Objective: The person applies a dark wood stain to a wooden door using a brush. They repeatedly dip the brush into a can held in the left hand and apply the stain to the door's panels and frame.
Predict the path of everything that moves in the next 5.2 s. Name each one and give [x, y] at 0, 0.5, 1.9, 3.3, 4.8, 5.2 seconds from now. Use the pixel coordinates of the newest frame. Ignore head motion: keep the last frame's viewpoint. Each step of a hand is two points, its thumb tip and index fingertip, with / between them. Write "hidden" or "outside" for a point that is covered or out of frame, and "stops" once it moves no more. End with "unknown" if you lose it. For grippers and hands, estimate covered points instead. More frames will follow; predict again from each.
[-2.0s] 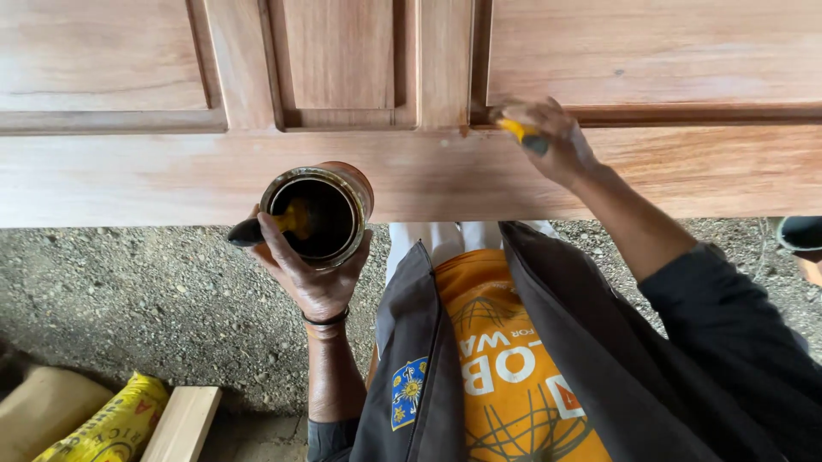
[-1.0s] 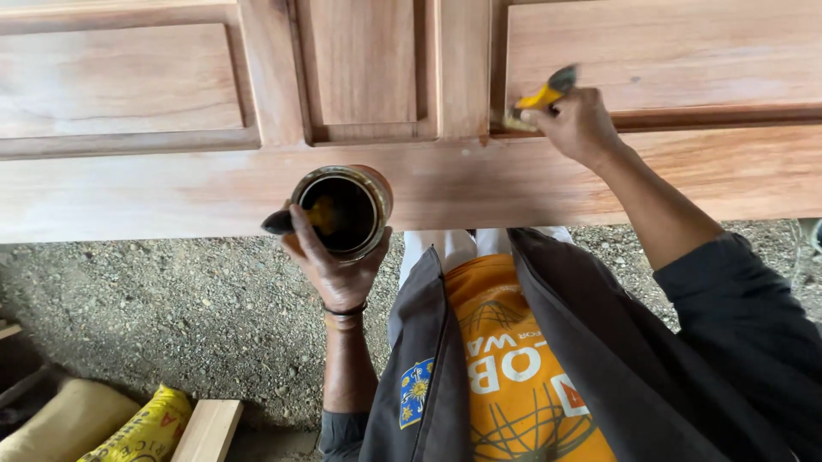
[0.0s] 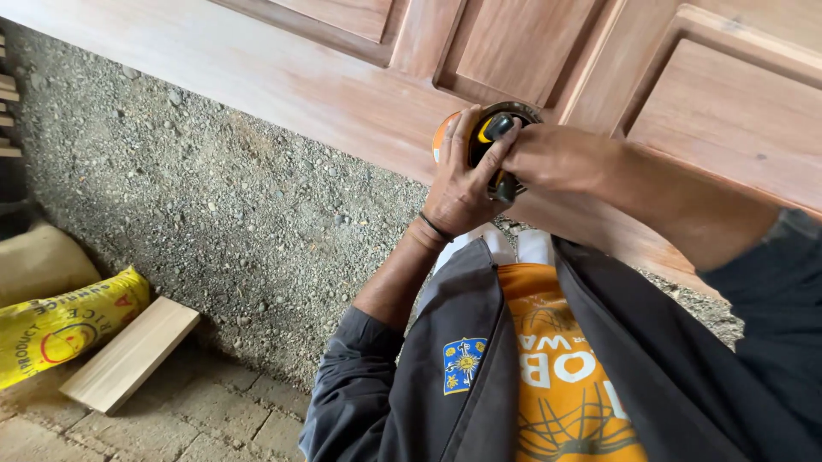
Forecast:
orange can of wood stain: [483, 149] [489, 152] [501, 149] [485, 156] stops
yellow paintbrush with black tip and pale bristles: [507, 182] [557, 162] [629, 99] [735, 41] [601, 103] [680, 57]
stained yellow paintbrush with black tip: [492, 130] [507, 130] [512, 127] [448, 143] stops
left hand: [516, 183]/[522, 128] [523, 184]/[528, 134] [520, 184]/[538, 127] [500, 202]/[448, 126] stops
right hand: [500, 167]/[493, 168] [561, 173]/[544, 183] [581, 129]/[583, 110] [746, 21]/[774, 8] [607, 113]/[616, 106] [670, 65]/[671, 65]

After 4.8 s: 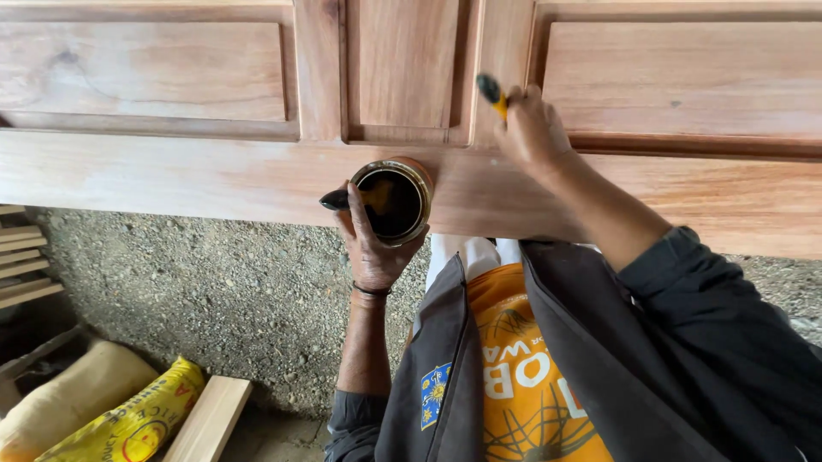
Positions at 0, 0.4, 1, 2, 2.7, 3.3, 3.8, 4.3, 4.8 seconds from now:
yellow paintbrush with black tip and pale bristles: [498, 103] [549, 41] [570, 151] [534, 80] [593, 19] [575, 47] [580, 40] [567, 34] [563, 61]
right hand: [507, 109]/[512, 100] [544, 50]/[544, 50] [575, 150]/[549, 144] [533, 105]/[542, 102] [584, 34]/[576, 13] [562, 44]/[564, 23] [573, 35]/[571, 24] [559, 33]/[554, 24] [558, 68]/[546, 61]

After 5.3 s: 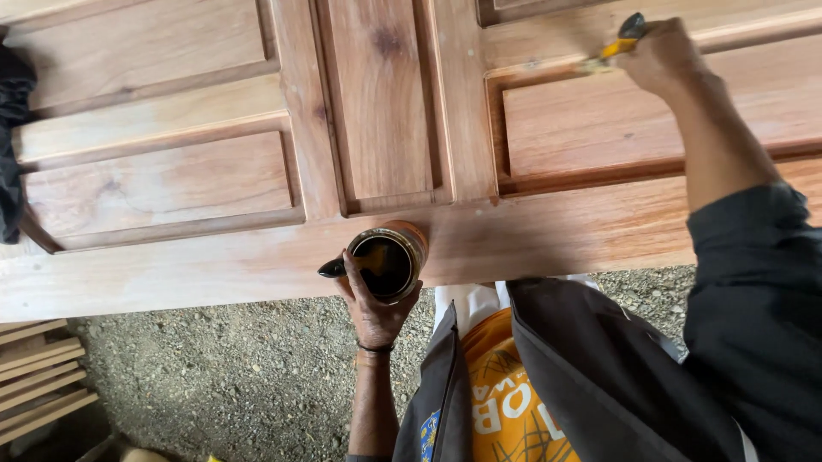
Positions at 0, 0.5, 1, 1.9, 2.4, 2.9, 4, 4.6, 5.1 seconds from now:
orange can of wood stain: [387, 261] [390, 261] [442, 246] [452, 246] stops
yellow paintbrush with black tip and pale bristles: [615, 47] [589, 89] [683, 72] [785, 50] outside outside outside outside outside
stained yellow paintbrush with black tip: [352, 264] [354, 268] [403, 255] [416, 260] stops
left hand: [420, 288]/[344, 254] [425, 285]/[346, 258] [473, 266]/[393, 244] [474, 266]/[400, 251] [479, 262]/[406, 248] [478, 262]/[399, 248] stops
right hand: [599, 59]/[611, 48] [586, 87]/[579, 80] [674, 75]/[679, 58] [783, 50]/[786, 34] outside outside outside outside outside

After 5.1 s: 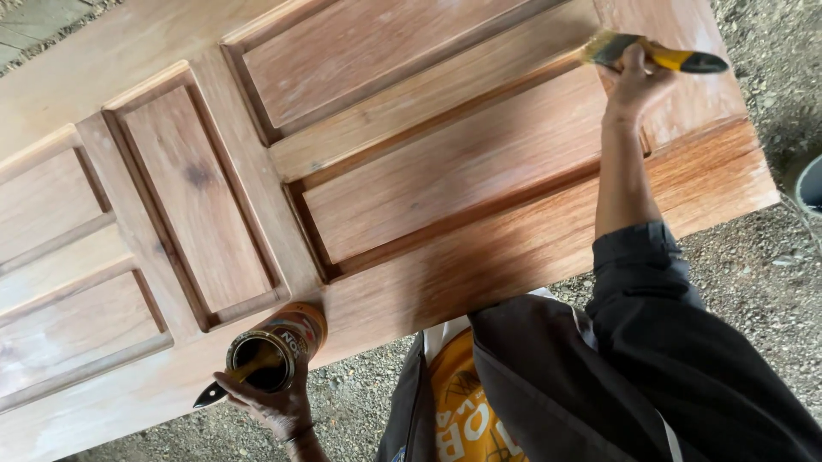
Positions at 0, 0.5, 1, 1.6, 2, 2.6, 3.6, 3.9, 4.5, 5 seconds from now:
yellow paintbrush with black tip and pale bristles: [652, 54] [610, 69] [530, 93] [445, 149] [558, 93] [433, 87] [336, 157] [369, 136] [400, 139] [323, 209]
stained yellow paintbrush with black tip: [235, 377] [236, 376] [236, 380] [238, 379] [237, 377] [242, 378] [243, 380] [246, 380] [251, 375] [255, 375]
left hand: [303, 359]/[212, 376] [303, 357]/[213, 374] [303, 357]/[215, 375] [307, 357]/[219, 376] [306, 355]/[220, 375] [312, 357]/[223, 378] [317, 360]/[230, 377] [316, 359]/[231, 376] [318, 359]/[236, 371] [323, 357]/[241, 369]
right hand: [628, 50]/[634, 47] [590, 64]/[595, 54] [520, 91]/[526, 79] [448, 152]/[436, 140] [559, 80]/[554, 82] [441, 106]/[432, 99] [347, 165]/[337, 160] [378, 146]/[373, 138] [411, 142]/[413, 136] [326, 207]/[301, 203]

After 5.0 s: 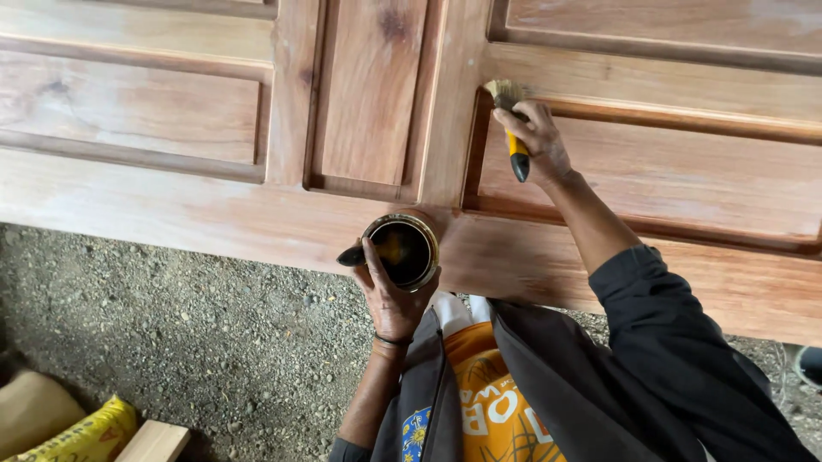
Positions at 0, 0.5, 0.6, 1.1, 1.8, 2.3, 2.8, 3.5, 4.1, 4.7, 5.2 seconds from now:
yellow paintbrush with black tip and pale bristles: [511, 131] [494, 118] [495, 127] [531, 132] [538, 131] [733, 142] [645, 142] outside [687, 155] outside outside
left hand: [437, 273]/[364, 240] [437, 276]/[366, 243] [437, 276]/[366, 244] [434, 274]/[361, 237] [434, 273]/[359, 238] [429, 272]/[352, 238] [420, 270]/[349, 238] [423, 271]/[354, 239] [423, 271]/[351, 239] [427, 270]/[354, 238] [431, 271]/[358, 238]
right hand: [510, 131]/[499, 112] [485, 121]/[480, 103] [487, 127]/[482, 109] [524, 120]/[523, 112] [528, 128]/[535, 111] [721, 145]/[738, 127] [636, 137]/[650, 126] outside [693, 164]/[694, 150] outside outside

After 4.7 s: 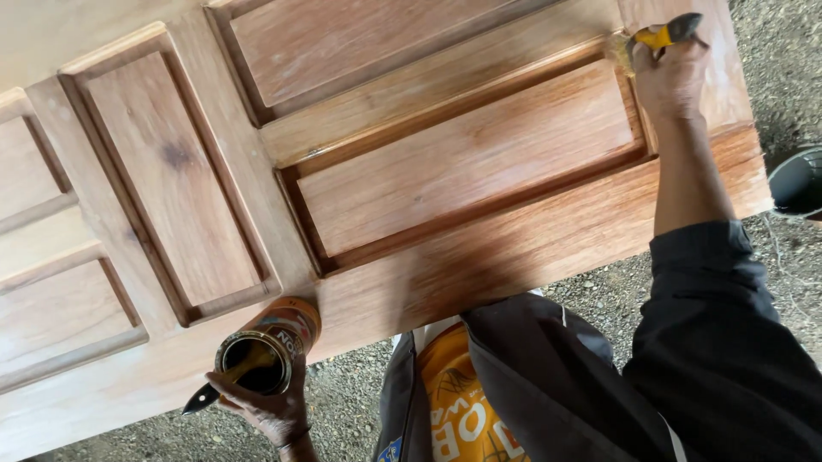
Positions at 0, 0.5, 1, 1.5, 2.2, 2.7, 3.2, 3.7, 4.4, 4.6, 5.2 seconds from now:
orange can of wood stain: [266, 350] [267, 353] [268, 352] [267, 351] [265, 353] [254, 358] [221, 366] [205, 373] [205, 367] [211, 358] [211, 369]
yellow paintbrush with black tip and pale bristles: [655, 38] [652, 19] [600, 22] [556, 81] [370, 163] [582, 79] [328, 196] [360, 165] [304, 195] [204, 331] [256, 362]
stained yellow paintbrush with black tip: [225, 380] [227, 380] [228, 381] [228, 380] [228, 382] [219, 385] [185, 387] [172, 387] [178, 374] [190, 356] [198, 361]
left hand: [300, 359]/[204, 377] [302, 359]/[207, 376] [302, 360]/[207, 377] [303, 359]/[207, 377] [305, 361]/[211, 376] [297, 365]/[203, 378] [270, 371]/[172, 378] [253, 369]/[163, 372] [248, 368]/[168, 362] [253, 364]/[178, 352] [264, 369]/[188, 358]
right hand: [643, 43]/[650, 36] [637, 31]/[639, 22] [599, 38]/[603, 24] [553, 87]/[564, 81] [369, 168]/[366, 150] [575, 82]/[577, 74] [319, 197]/[315, 185] [355, 166]/[355, 157] [279, 210]/[290, 197] [207, 351]/[189, 335] [255, 364]/[253, 368]

